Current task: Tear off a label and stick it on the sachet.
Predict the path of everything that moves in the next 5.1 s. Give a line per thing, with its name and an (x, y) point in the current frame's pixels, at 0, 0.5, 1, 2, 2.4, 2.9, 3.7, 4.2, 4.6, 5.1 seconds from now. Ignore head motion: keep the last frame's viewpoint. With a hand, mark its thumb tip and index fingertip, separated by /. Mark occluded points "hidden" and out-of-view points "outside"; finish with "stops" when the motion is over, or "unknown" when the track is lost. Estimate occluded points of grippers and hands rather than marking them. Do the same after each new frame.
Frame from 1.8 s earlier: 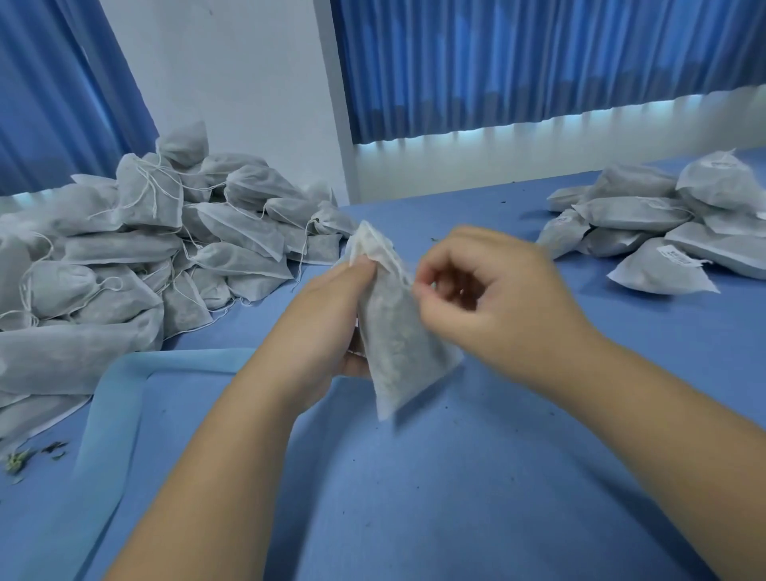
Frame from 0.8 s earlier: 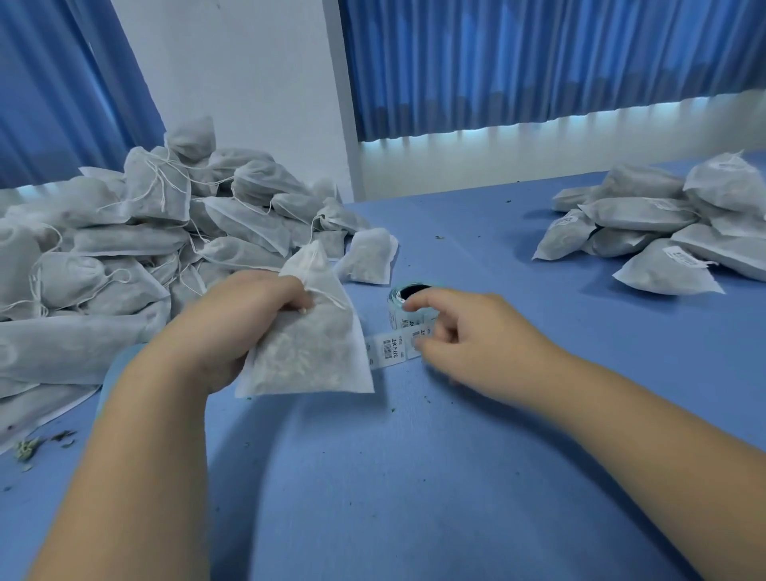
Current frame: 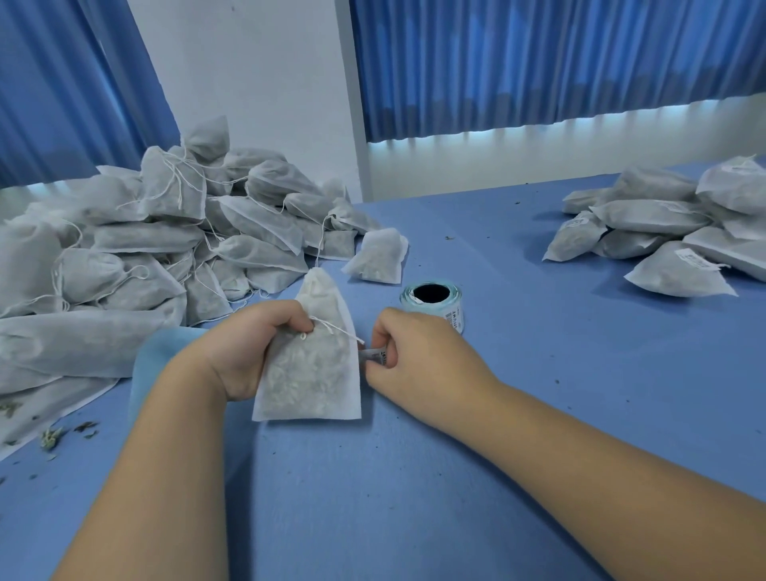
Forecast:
white herb sachet: (311, 359) (319, 370) (326, 374) (318, 366) (319, 333) (433, 378) (412, 348) (419, 353) (417, 326) (431, 328)
white barcode label: (375, 355) hidden hidden (394, 368) (417, 319) (408, 254) (409, 283) (415, 306) (411, 294) (422, 298)
left hand: (308, 333)/(334, 339) (321, 345)/(332, 353) (325, 344)/(332, 350) (313, 340)/(317, 344) (307, 307)/(333, 299) (438, 316)/(467, 325) (411, 316)/(449, 307) (407, 310)/(440, 303) (417, 294)/(424, 298) (420, 251)/(427, 294)
right hand: (366, 358)/(376, 351) (369, 363)/(364, 362) (368, 365)/(373, 365) (398, 371)/(394, 348) (436, 326)/(428, 300) (429, 279)/(414, 272) (439, 278)/(415, 278) (441, 299)/(406, 309) (463, 283)/(425, 279) (415, 289)/(410, 308)

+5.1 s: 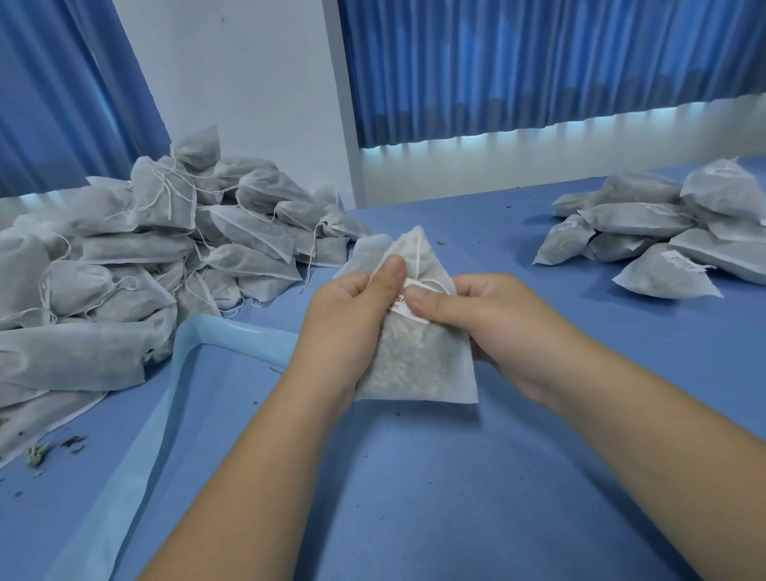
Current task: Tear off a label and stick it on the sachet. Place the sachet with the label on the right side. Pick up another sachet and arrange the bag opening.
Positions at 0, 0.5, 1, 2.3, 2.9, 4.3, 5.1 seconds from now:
white herb sachet: (419, 335) (424, 305) (586, 238) hidden hidden hidden hidden
white herb sachet: (251, 262) (251, 262) (251, 262) (251, 262) (223, 262) (243, 273) (354, 367)
white barcode label: (409, 305) (417, 274) (590, 216) hidden hidden hidden hidden
left hand: (407, 258)/(415, 300) (397, 246)/(420, 278) (534, 236)/(562, 246) (243, 271)/(251, 266) (198, 281)/(204, 277) (219, 268)/(229, 270) (380, 246)/(403, 294)
right hand: (401, 296)/(398, 315) (403, 296)/(403, 306) (591, 237)/(590, 241) (300, 274)/(290, 276) (235, 255)/(226, 241) (251, 285)/(246, 278) (364, 299)/(343, 273)

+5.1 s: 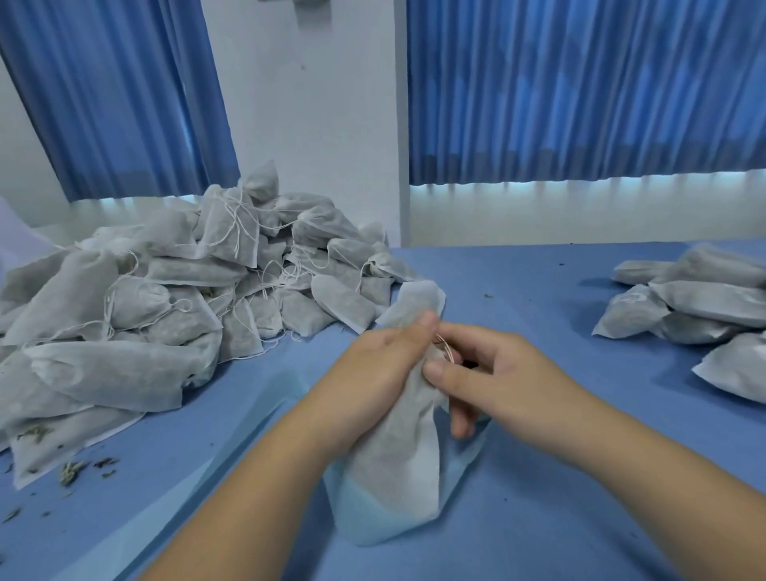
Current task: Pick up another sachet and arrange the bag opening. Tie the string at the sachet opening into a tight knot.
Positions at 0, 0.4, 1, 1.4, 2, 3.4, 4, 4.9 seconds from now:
white herb sachet: (399, 437) (394, 426) (407, 401) (398, 417) (379, 430) (375, 435) (382, 442) (401, 463)
small dried herb scrap: hidden hidden (454, 335) (468, 338) (494, 303) (416, 425) (416, 425) hidden
left hand: (443, 312)/(461, 365) (440, 313)/(432, 348) (466, 350)/(447, 358) (439, 337)/(455, 347) (421, 324)/(426, 354) (416, 310)/(430, 347) (451, 331)/(452, 365) (441, 326)/(450, 359)
right hand: (419, 365)/(400, 335) (447, 330)/(438, 332) (453, 332)/(459, 343) (470, 337)/(479, 346) (483, 316)/(484, 320) (430, 344)/(426, 362) (451, 320)/(450, 344) (453, 334)/(455, 348)

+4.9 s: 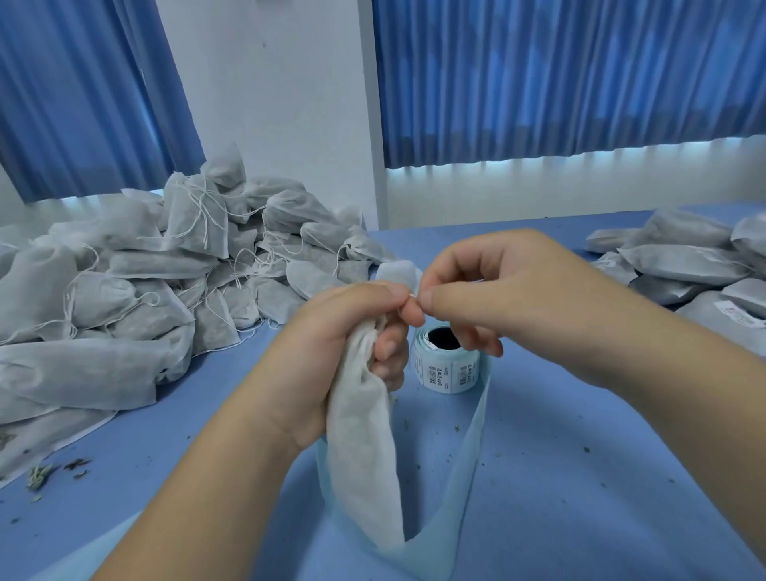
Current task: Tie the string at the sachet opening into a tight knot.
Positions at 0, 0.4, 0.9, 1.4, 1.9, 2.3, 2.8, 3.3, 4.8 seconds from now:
white herb sachet: (363, 431) (366, 432) (357, 434) (361, 429) (362, 424) (358, 457) (363, 447) (350, 437) (397, 354)
left hand: (407, 296)/(416, 328) (418, 317)/(423, 357) (426, 329)/(415, 341) (428, 314)/(421, 334) (428, 323)/(431, 340) (431, 330)/(424, 357) (424, 318)/(422, 345) (423, 319)/(421, 334) (407, 315)/(393, 343)
right hand: (420, 305)/(422, 318) (425, 330)/(432, 342) (446, 338)/(445, 351) (426, 322)/(423, 306) (427, 334)/(429, 355) (425, 331)/(425, 350) (419, 323)/(420, 345) (448, 306)/(462, 317) (467, 283)/(468, 301)

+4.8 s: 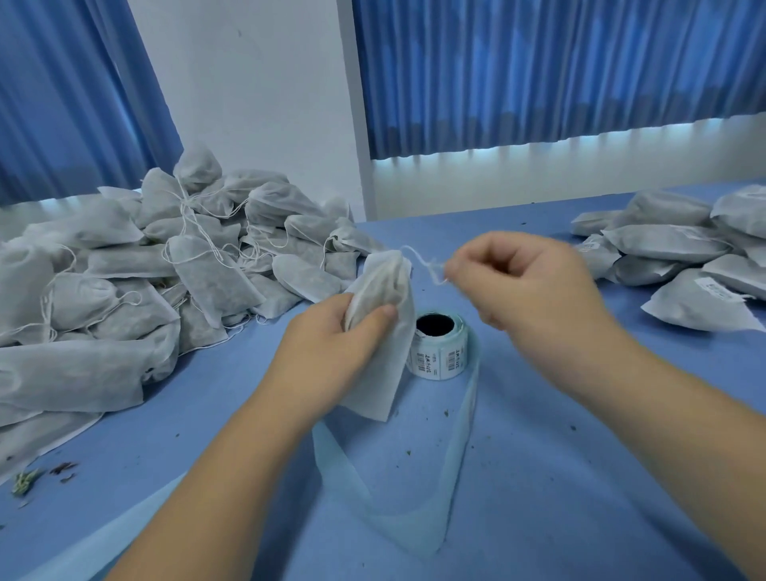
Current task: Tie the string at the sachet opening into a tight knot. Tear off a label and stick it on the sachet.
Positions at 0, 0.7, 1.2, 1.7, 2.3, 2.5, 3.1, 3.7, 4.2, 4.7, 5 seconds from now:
white herb sachet: (383, 341) (393, 339) (384, 332) (409, 377) (408, 373) (408, 374) (395, 436) (399, 457) (405, 475) (361, 463) (348, 394)
label roll with blue backing strip: (436, 344) (436, 344) (436, 344) (436, 344) (453, 345) (451, 344) (444, 336) (438, 340) (437, 344) (440, 337) (440, 337)
white barcode label: hidden hidden hidden hidden hidden (457, 411) hidden hidden (471, 390) (479, 414) (483, 371)
left hand: (392, 303)/(380, 332) (406, 308)/(428, 310) (394, 298)/(418, 303) (424, 336)/(411, 298) (416, 340)/(409, 306) (416, 337)/(410, 306) (435, 413)/(466, 379) (434, 430)/(481, 412) (455, 446)/(494, 441) (390, 443)/(425, 451) (378, 378)/(394, 373)
right hand: (449, 267)/(450, 285) (426, 317)/(395, 316) (438, 294)/(412, 297) (467, 398)/(453, 384) (449, 416)/(460, 412) (453, 407)/(442, 406) (452, 405)/(437, 365) (456, 408)/(438, 367) (471, 407)/(442, 366) (492, 413)/(448, 356) (496, 380)/(464, 331)

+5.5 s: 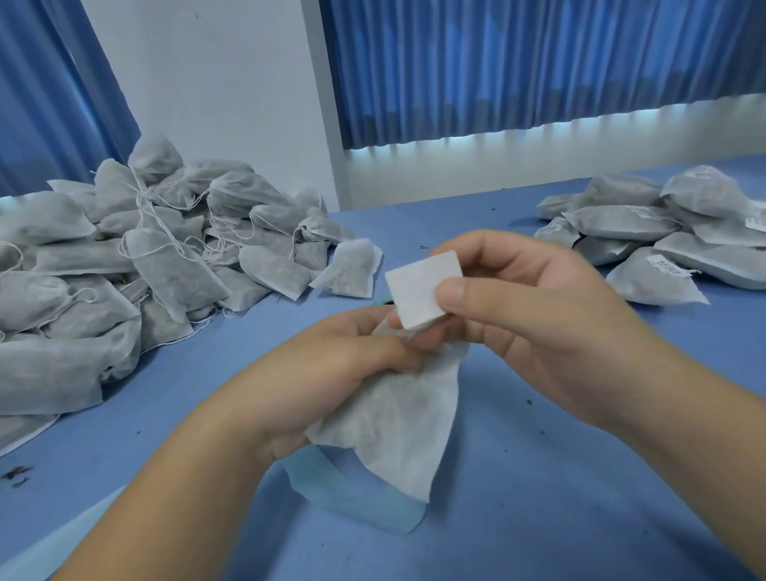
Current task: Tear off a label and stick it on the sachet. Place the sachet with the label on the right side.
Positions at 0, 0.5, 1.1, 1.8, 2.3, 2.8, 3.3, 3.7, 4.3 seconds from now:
white herb sachet: (399, 407) (403, 404) (380, 368) (454, 337) (534, 234) (717, 189) (717, 189) hidden hidden
white herb sachet: (175, 272) (175, 272) (175, 272) (175, 272) (175, 272) (175, 272) (175, 272) (166, 264) (200, 298)
white barcode label: (424, 289) (411, 316) (393, 310) (440, 292) (519, 218) (718, 171) (718, 171) hidden hidden
left hand: (422, 367)/(443, 350) (411, 374)/(453, 345) (400, 329)/(421, 309) (446, 305)/(468, 281) (549, 217)/(528, 217) (584, 230)/(594, 231) (376, 250)/(385, 248) (212, 288)/(212, 290) (221, 288)/(212, 295)
right hand: (442, 297)/(424, 286) (436, 303)/(418, 304) (435, 333)/(385, 328) (449, 273)/(435, 293) (530, 259)/(510, 249) (631, 227)/(636, 226) (402, 255)/(403, 264) (316, 276)/(319, 288) (323, 271)/(320, 281)

